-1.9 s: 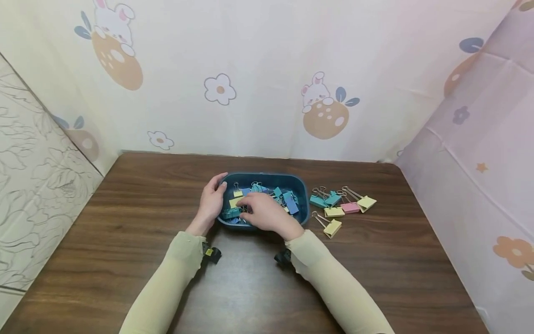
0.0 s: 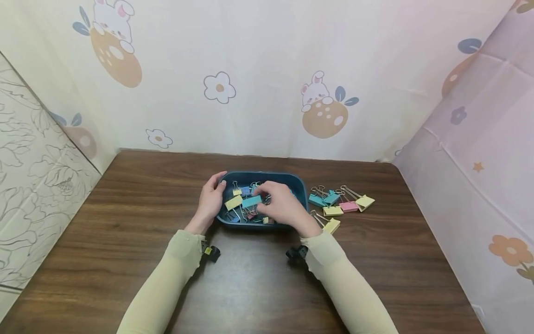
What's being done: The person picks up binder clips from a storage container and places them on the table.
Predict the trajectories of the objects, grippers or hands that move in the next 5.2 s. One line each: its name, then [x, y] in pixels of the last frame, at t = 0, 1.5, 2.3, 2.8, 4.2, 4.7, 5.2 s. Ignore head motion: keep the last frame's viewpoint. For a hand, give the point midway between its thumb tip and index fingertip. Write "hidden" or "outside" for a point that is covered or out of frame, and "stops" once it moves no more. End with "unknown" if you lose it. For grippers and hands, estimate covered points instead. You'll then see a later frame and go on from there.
teal binder clip: [251, 201] [337, 216] stops
large yellow binder clip: [234, 202] [234, 202] [234, 202] [234, 202] [232, 205] [254, 192] [306, 191]
right hand: [263, 201] [353, 215] [343, 201] [287, 201] [242, 203] [268, 190] [320, 189]

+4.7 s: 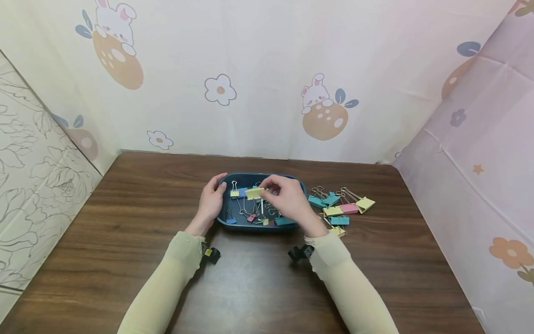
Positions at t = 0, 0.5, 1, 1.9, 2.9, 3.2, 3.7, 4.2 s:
large yellow binder clip: [255, 193] [306, 192] [321, 204] [316, 215] stops
large blue binder clip: [262, 195] [262, 195] [262, 195] [262, 195] [263, 196] [261, 202] [263, 202] [275, 196]
right hand: [268, 192] [320, 191] [337, 203] [329, 204] [271, 196] [270, 202] [272, 201] [285, 194]

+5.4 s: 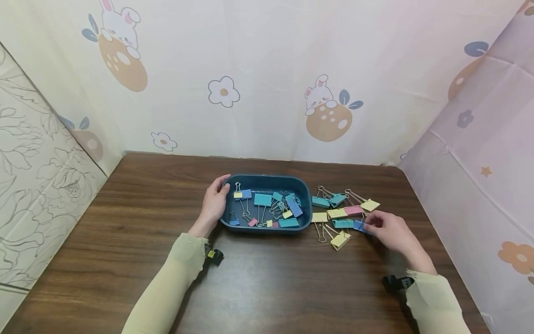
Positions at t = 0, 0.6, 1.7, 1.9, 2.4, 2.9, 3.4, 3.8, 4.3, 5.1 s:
large teal binder clip: [263, 199] [263, 199] [262, 199] [261, 199] [259, 205] [252, 212] [254, 211] [277, 199] [344, 200] [357, 211]
right hand: [374, 226] [373, 209] [268, 200] [267, 201] [268, 204] [262, 209] [261, 212] [286, 201] [352, 202] [368, 212]

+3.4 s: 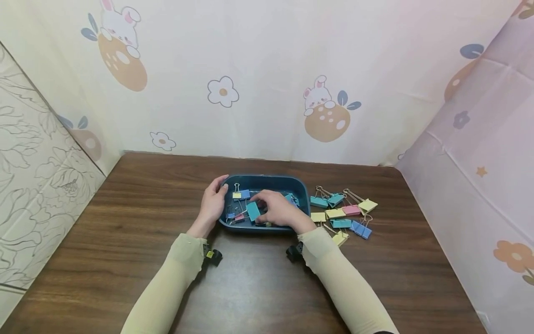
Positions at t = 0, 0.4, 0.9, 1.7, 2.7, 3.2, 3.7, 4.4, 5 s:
large teal binder clip: [253, 211] [276, 199] [342, 199] [355, 211] [363, 219] stops
small pink binder clip: [239, 217] [239, 217] [239, 217] [239, 217] [239, 217] [239, 217] [246, 219] [247, 215] [295, 197]
right hand: [260, 211] [285, 201] [350, 201] [366, 212] [266, 214] [245, 220] [245, 219] [250, 218] [302, 199]

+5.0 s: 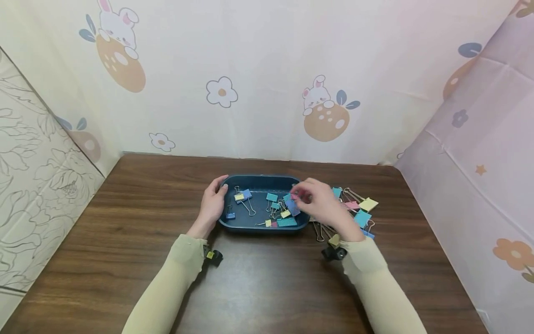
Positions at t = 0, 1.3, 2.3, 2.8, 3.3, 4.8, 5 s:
small pink binder clip: [295, 197] [319, 203] [323, 212] stops
small yellow binder clip: [239, 197] [239, 197] [239, 197] [240, 204] [250, 196] [331, 213] hidden
right hand: [301, 199] [322, 199] [245, 200] [245, 206] [254, 197] [340, 212] [337, 207]

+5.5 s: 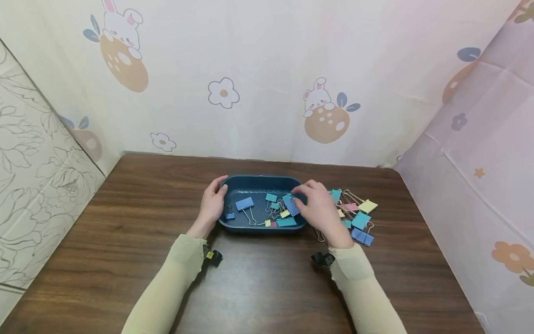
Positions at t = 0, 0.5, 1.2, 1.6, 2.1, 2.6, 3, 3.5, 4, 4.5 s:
small blue binder clip: [230, 216] [230, 216] [230, 219] [238, 214] [284, 202] [325, 207] [328, 212] stops
right hand: [300, 199] [246, 214] [236, 218] [244, 213] [290, 202] [336, 208] [340, 214] [333, 204] [309, 184] [304, 179]

